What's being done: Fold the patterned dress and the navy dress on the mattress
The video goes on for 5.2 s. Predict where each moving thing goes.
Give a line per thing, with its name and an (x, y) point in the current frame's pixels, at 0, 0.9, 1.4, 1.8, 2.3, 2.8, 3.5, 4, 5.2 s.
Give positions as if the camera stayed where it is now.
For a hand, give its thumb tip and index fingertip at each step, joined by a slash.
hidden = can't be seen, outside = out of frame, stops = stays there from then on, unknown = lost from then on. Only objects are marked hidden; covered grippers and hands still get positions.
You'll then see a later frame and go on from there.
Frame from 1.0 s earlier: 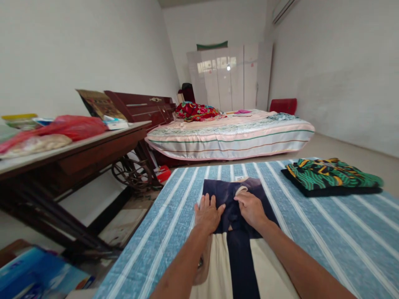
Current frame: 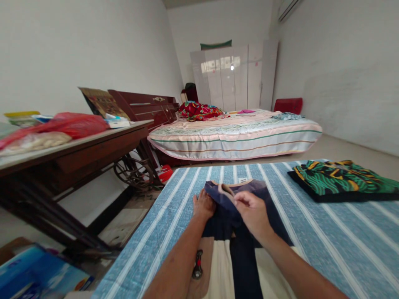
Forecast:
navy, cream and tan color-block dress: (242, 257) (242, 260) (242, 263) (246, 268) (257, 292) outside outside outside outside
left hand: (214, 198)/(213, 191) (219, 189)/(217, 184) (220, 188)/(217, 183) (220, 190)/(219, 187) (229, 206)/(225, 200) (249, 296)/(242, 261) outside/(239, 297) outside unknown
right hand: (237, 203)/(234, 205) (249, 199)/(251, 182) (252, 203)/(245, 187) unknown

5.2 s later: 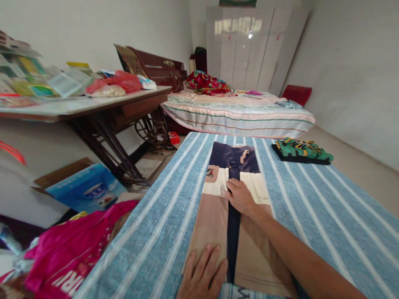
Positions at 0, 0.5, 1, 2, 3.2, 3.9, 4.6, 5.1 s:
navy, cream and tan color-block dress: (234, 198) (236, 203) (236, 201) (235, 197) (231, 189) stops
left hand: outside/(225, 263) outside/(213, 272) (195, 287)/(201, 265) (232, 271)/(227, 238) (215, 180)/(218, 172) (222, 185)/(223, 173) (223, 190)/(221, 173) (217, 169)/(218, 164)
right hand: (225, 191)/(224, 187) (249, 190)/(246, 189) (254, 192)/(248, 192) (260, 188)/(255, 188) (228, 172)/(227, 165) (226, 172)/(224, 172) (224, 175)/(221, 171) (223, 176)/(221, 170)

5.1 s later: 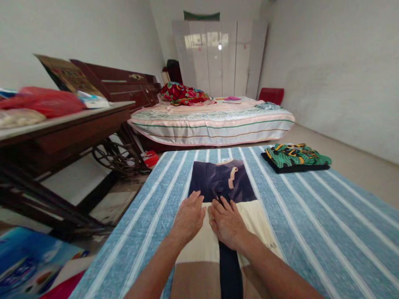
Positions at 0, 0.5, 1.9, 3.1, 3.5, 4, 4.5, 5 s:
navy, cream and tan color-block dress: (227, 237) (225, 233) (225, 226) (228, 226) stops
left hand: (202, 209)/(204, 199) (205, 205)/(206, 195) (197, 174)/(195, 176) (224, 181)/(227, 175) (230, 191)/(228, 176) (227, 186)/(229, 188) (225, 171)/(227, 171) (237, 175)/(235, 170)
right hand: (212, 221)/(208, 209) (215, 218)/(211, 211) (216, 190)/(214, 188) (259, 166)/(258, 165) (263, 164)/(262, 162) (264, 164)/(263, 161) (265, 164)/(263, 161) (267, 164)/(266, 161)

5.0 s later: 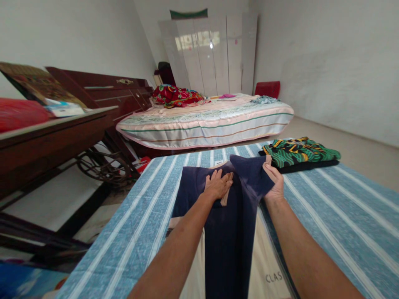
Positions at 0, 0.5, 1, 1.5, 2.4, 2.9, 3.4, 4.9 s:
navy, cream and tan color-block dress: (224, 246) (215, 237) (213, 236) (213, 233) (215, 235) stops
left hand: (231, 181)/(230, 174) (220, 165)/(225, 172) unknown
right hand: (265, 166)/(263, 162) (240, 168)/(240, 169) (210, 190)/(205, 191) (224, 177)/(222, 170) (218, 174)/(221, 170) stops

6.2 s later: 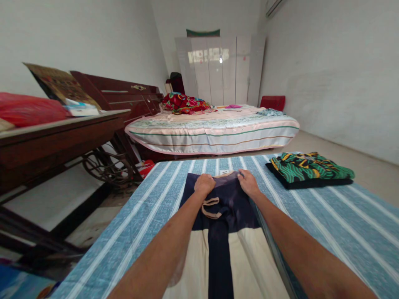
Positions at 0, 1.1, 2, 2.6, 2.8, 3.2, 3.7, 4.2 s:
navy, cream and tan color-block dress: (219, 253) (223, 266) (221, 264) (224, 276) (224, 282) (225, 279) (223, 280) (221, 283)
left hand: (213, 183)/(214, 183) (212, 179)/(213, 178) (215, 180)/(212, 178) (205, 203)/(201, 197) (230, 233)/(229, 241) (234, 223)/(231, 227) (225, 221)/(219, 199) (219, 220)/(217, 206)
right hand: (239, 175)/(235, 170) (241, 174)/(240, 171) (224, 183)/(225, 181) (222, 192)/(224, 188) (222, 192)/(224, 190) (223, 189)/(225, 186) stops

